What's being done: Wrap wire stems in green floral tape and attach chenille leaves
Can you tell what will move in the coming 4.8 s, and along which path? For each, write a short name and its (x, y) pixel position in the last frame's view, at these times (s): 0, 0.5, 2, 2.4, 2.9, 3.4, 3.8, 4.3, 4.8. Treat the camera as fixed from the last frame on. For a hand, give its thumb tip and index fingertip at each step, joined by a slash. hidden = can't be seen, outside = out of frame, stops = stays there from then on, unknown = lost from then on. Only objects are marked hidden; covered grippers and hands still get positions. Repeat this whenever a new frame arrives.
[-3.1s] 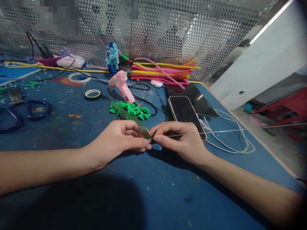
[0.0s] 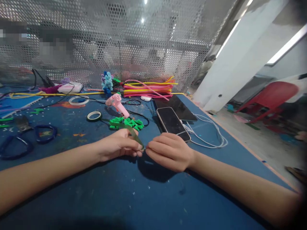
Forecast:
thin wire stem: (185, 132) (183, 138) (186, 142) (185, 143) (191, 141) (187, 133) (191, 137) (190, 136) (187, 135)
left hand: (143, 149)/(138, 136) (143, 153)/(139, 140) (143, 151)/(139, 139) (147, 163)/(141, 143) (147, 162)/(146, 141) (147, 165)/(150, 146) (146, 164)/(150, 147) (147, 162)/(149, 144) (147, 157)/(148, 150)
right hand: (150, 156)/(147, 154) (151, 154)/(150, 155) (152, 148)/(146, 154) (148, 155)/(145, 160) (151, 151)/(147, 149) (159, 156)/(156, 158) (159, 157)/(155, 157) (159, 156)/(154, 156) (158, 153)/(154, 154)

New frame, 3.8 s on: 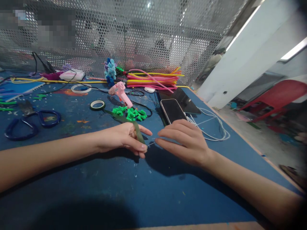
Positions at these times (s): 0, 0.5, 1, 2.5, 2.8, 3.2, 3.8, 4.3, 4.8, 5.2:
thin wire stem: (197, 125) (196, 124) (192, 123) (193, 125) (186, 116) (186, 118) (182, 118) stops
left hand: (149, 150)/(153, 135) (150, 148)/(152, 133) (151, 143)/(151, 137) (147, 160)/(149, 144) (149, 156)/(150, 142) (149, 152)/(149, 143) (148, 162)/(146, 151) (150, 159)/(149, 142) (147, 162)/(146, 149) (146, 163)/(149, 145)
right hand: (162, 143)/(158, 144) (162, 143)/(158, 142) (162, 140)/(157, 141) (158, 150)/(154, 148) (157, 140)/(159, 145) (161, 140)/(158, 142) (157, 144)/(156, 147) (158, 142)/(158, 147) (155, 143)/(155, 147) (154, 143)/(154, 148)

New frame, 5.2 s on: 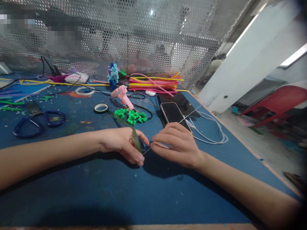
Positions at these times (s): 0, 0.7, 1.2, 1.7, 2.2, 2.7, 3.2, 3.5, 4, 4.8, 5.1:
thin wire stem: (180, 121) (164, 116) (162, 112) (165, 113) (167, 114) (161, 107) (164, 111) (163, 110) (163, 111) (146, 94) (150, 91)
left hand: (145, 162)/(149, 146) (150, 150)/(149, 137) (152, 152)/(153, 145) (154, 152)/(152, 143) (154, 152)/(150, 148) (153, 150)/(153, 143) (153, 145)/(152, 140) (155, 147)/(150, 139) (154, 150)/(149, 137) (147, 128)/(140, 119) (147, 128)/(140, 120)
right hand: (153, 144)/(154, 148) (161, 130)/(164, 134) (149, 135)/(150, 140) (148, 136)/(149, 138) (150, 136)/(152, 132) (152, 132)/(150, 127) (150, 132)/(151, 130) (149, 132)/(150, 130) (149, 132)/(148, 130) (144, 136)/(141, 136) (141, 136)/(143, 140)

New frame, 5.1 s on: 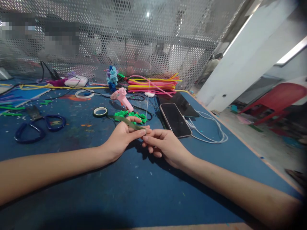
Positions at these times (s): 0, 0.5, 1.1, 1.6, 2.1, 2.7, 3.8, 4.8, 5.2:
thin wire stem: (149, 93) (137, 96) (136, 96) (138, 96) (128, 89) (132, 92) (128, 96) (124, 94) (123, 96)
green floral tape roll: (100, 112) (98, 112) (97, 111) (96, 107) (97, 103) (100, 104) (100, 105) (100, 108) (100, 108)
left hand: (148, 130)/(140, 122) (146, 129)/(140, 122) (144, 126)/(137, 118) (140, 122)/(133, 113) (133, 115)/(129, 109) (135, 119)/(131, 110) (134, 116)/(128, 109) (133, 115)/(133, 111) (135, 117)/(132, 114)
right hand: (141, 138)/(144, 142) (142, 135)/(142, 140) (135, 135)/(145, 138) (134, 129)/(136, 134) (131, 118)/(127, 126) (129, 128)/(135, 128) (132, 120)/(128, 127) (132, 122)/(131, 128) (128, 126)/(137, 128)

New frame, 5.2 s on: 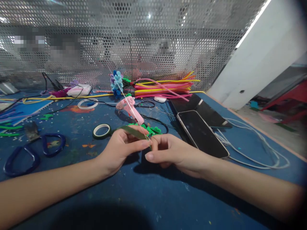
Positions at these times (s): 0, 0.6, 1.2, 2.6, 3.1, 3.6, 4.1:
thin wire stem: (133, 112) (144, 117) (139, 117) (139, 123) (134, 121) (140, 111) (138, 112)
green floral tape roll: (102, 132) (101, 132) (100, 132) (96, 134) (97, 134) stops
left hand: (152, 142)/(147, 136) (153, 143)/(140, 134) (153, 144)/(138, 134) (152, 145)/(139, 131) (149, 139)/(136, 129) (154, 148)/(154, 147) (154, 144)/(153, 146)
right hand: (143, 160)/(155, 157) (141, 157)/(156, 157) (154, 159)/(143, 160) unknown

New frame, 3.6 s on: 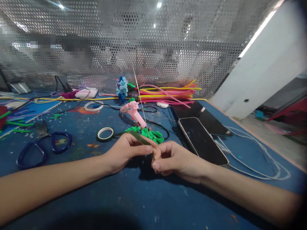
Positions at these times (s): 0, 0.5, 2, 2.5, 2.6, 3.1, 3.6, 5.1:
thin wire stem: (143, 115) (142, 116) (139, 117) (138, 124) (138, 124) (143, 126) (145, 126) (145, 133)
green floral tape roll: (105, 134) (106, 134) (108, 142) (111, 142) (111, 142) (111, 141) (110, 138) (114, 139)
left hand: (155, 149)/(155, 148) (155, 145)/(154, 147) (156, 147)/(153, 149) (150, 140)/(148, 142) (151, 140)/(149, 142) (152, 142)/(145, 136) stops
right hand: (151, 169)/(158, 166) (151, 159)/(149, 161) (151, 160)/(144, 165) (151, 154)/(145, 159) (152, 157)/(143, 158) (144, 162)/(156, 161) (147, 164)/(162, 158) (150, 154)/(145, 158)

